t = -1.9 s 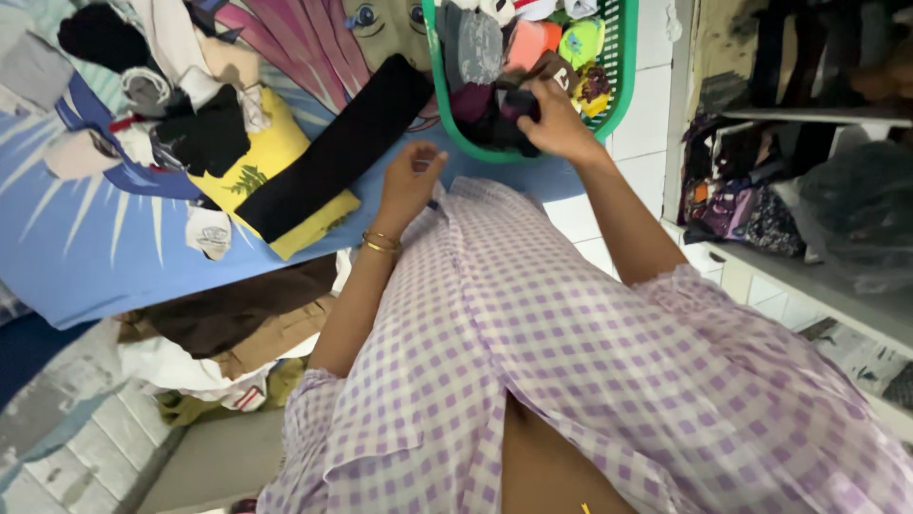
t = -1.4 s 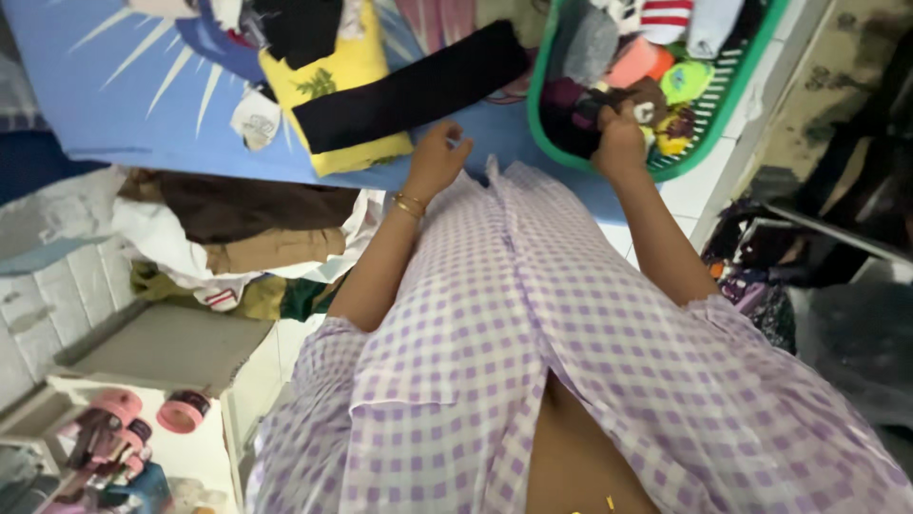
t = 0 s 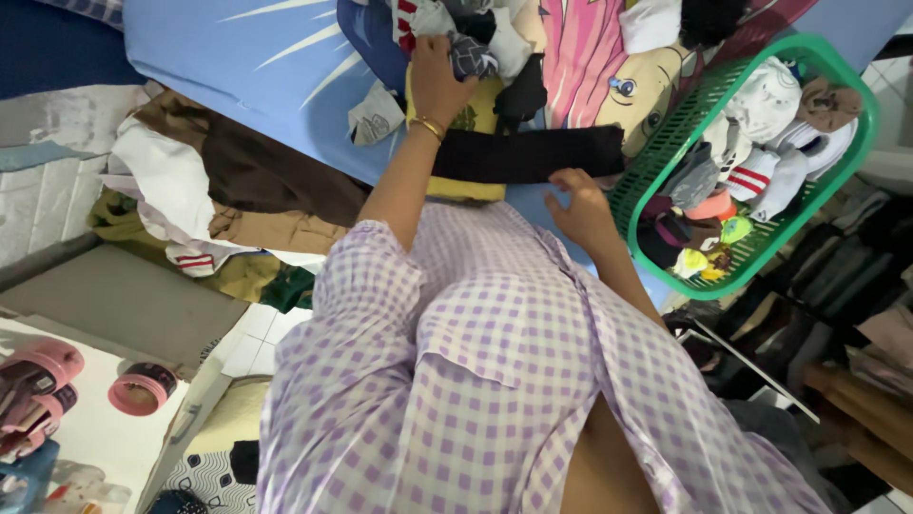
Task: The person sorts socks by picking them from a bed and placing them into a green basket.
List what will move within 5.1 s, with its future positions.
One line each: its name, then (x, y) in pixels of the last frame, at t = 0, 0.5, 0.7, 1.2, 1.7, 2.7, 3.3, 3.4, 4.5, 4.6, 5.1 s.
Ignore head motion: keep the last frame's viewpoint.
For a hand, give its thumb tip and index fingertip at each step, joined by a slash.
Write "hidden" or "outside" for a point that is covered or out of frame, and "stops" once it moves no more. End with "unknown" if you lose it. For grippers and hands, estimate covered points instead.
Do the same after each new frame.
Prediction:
dark gray patterned rolled sock: (469, 56) (576, 171) (610, 194) (676, 239) (667, 225) hidden hidden hidden (675, 243) stops
white and pale gray sock: (432, 17) (432, 17) (506, 44) (477, 55) (469, 40) (772, 235) (764, 249) (766, 249) (679, 190) (682, 198) (687, 211)
left hand: (474, 77)/(448, 41) (543, 159)/(545, 147) (484, 61)/(463, 20) (449, 41)/(431, 23) (445, 37)/(421, 13) (652, 208)/(665, 175) (662, 211)/(659, 167) (652, 189)/(648, 151) (594, 120)/(596, 95) (603, 124)/(598, 95) (586, 121)/(597, 94)
right hand: (548, 198)/(556, 184) (574, 176)/(574, 160) (617, 193)/(607, 185) (662, 263)/(700, 237) (665, 224)/(679, 218) (693, 213)/(729, 158) (679, 216)/(677, 214) (711, 209)/(703, 209) (701, 159)/(730, 128) (706, 154)/(731, 142) (715, 165)/(716, 136)

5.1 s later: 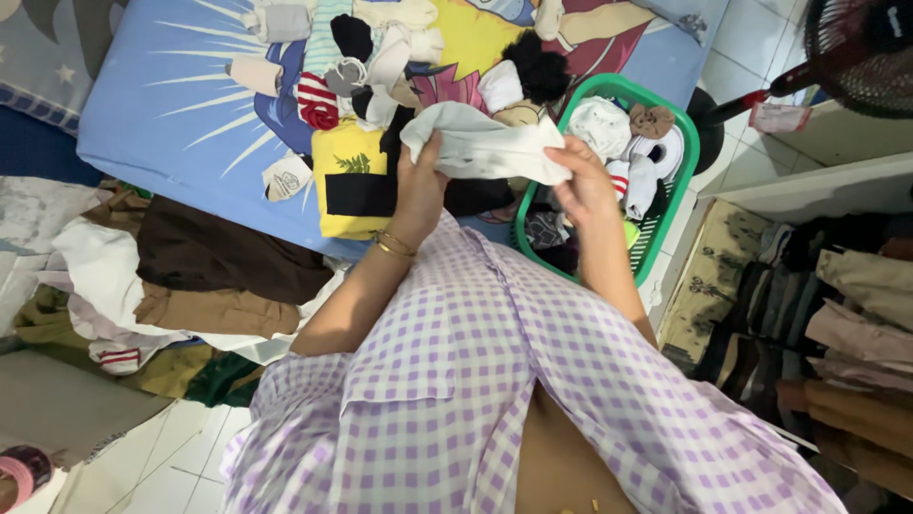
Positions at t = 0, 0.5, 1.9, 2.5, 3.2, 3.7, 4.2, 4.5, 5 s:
white and pale gray sock: (485, 144) (537, 169) (528, 161) (541, 169) (525, 172) (555, 148) (558, 152) (559, 155) (596, 153)
left hand: (436, 135)/(442, 119) (520, 179)/(517, 111) (501, 180)/(511, 170) (519, 190)/(520, 177) (482, 156)/(505, 152) (508, 160)/(510, 151) (514, 150)/(516, 148) (541, 148)/(542, 140) (563, 177)/(563, 156)
right hand: (545, 154)/(542, 137) (533, 171)/(535, 145) (538, 161)/(565, 133) (539, 190)/(531, 186) (545, 183)/(534, 190) (566, 154)/(573, 137) (571, 160)/(577, 146) (551, 175)/(558, 149) (599, 154)/(588, 141)

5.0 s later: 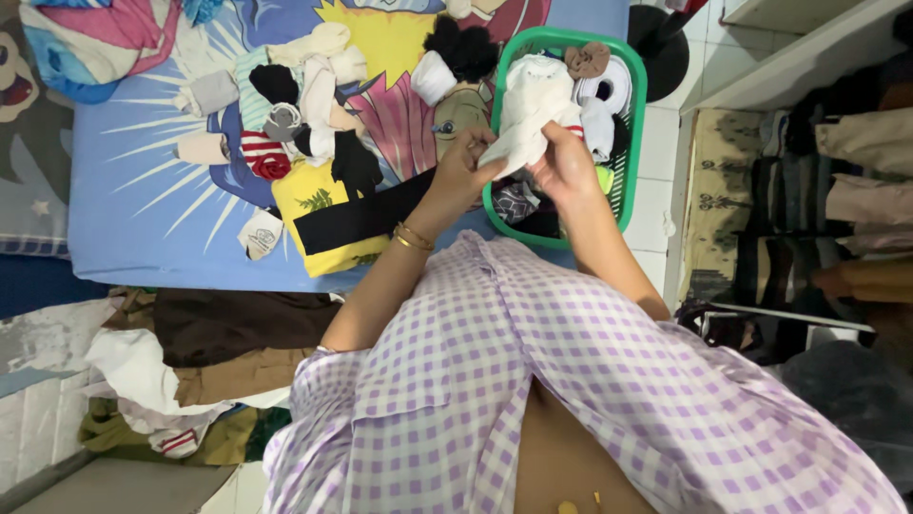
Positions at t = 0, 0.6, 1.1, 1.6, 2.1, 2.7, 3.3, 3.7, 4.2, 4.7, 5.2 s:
white and pale gray sock: (528, 126) (526, 145) (516, 166) (655, 131) (625, 132) (597, 133) (631, 137) stops
white sock with black print: (260, 234) (260, 234) (260, 234) (260, 234) (260, 234) (260, 234) (260, 234) (276, 236) (339, 203) (450, 213) (538, 207)
pale pink folded sock: (201, 148) (201, 148) (201, 148) (201, 148) (201, 148) (201, 148) (201, 148) (201, 148) (201, 148) (301, 158) (300, 212)
left hand: (505, 157)/(500, 137) (481, 111)/(499, 104) (504, 160)/(502, 164) (427, 165)/(433, 164) (407, 164)/(412, 164) (317, 193)/(326, 190) (242, 253)/(249, 251) (278, 238)/(251, 244) (338, 204)/(340, 200) (319, 161)/(290, 141) (298, 202)/(283, 213)
right hand: (543, 121)/(528, 110) (533, 151)/(517, 147) (511, 185)/(520, 154) (647, 145)/(667, 133) (628, 141)/(629, 139) (591, 135)/(611, 129) (490, 170)/(498, 146) (442, 196)/(442, 177) (354, 200)/(343, 179) (473, 214)/(473, 209) (552, 223)/(553, 212)

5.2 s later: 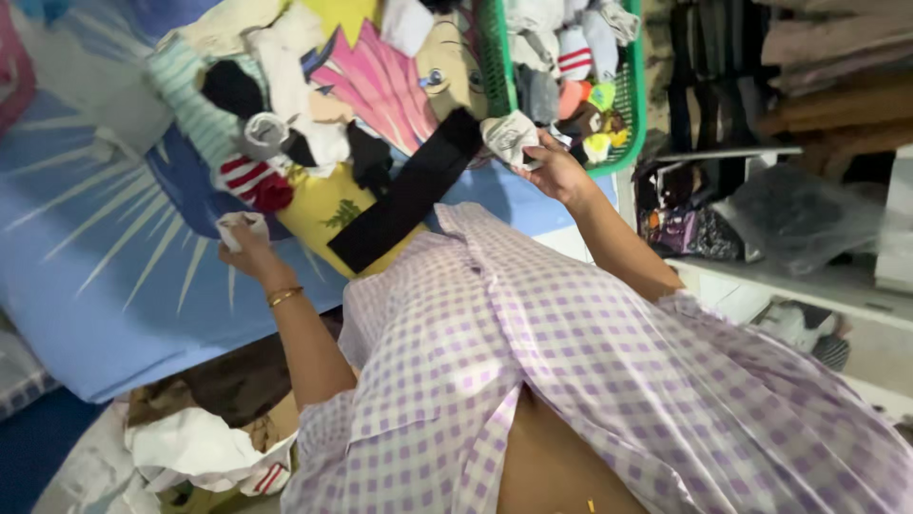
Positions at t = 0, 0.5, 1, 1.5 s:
white sock with black print: (511, 137) (642, 64) (628, 90) (628, 90)
pale pink folded sock: (242, 228) (319, 164) (465, 151) (477, 151)
left hand: (235, 221)/(224, 235) (313, 164)/(295, 157) (418, 125)/(462, 119) (474, 154)/(464, 142)
right hand: (529, 145)/(524, 129) (628, 88)/(643, 74) (544, 114)/(541, 87) (477, 195)/(482, 114)

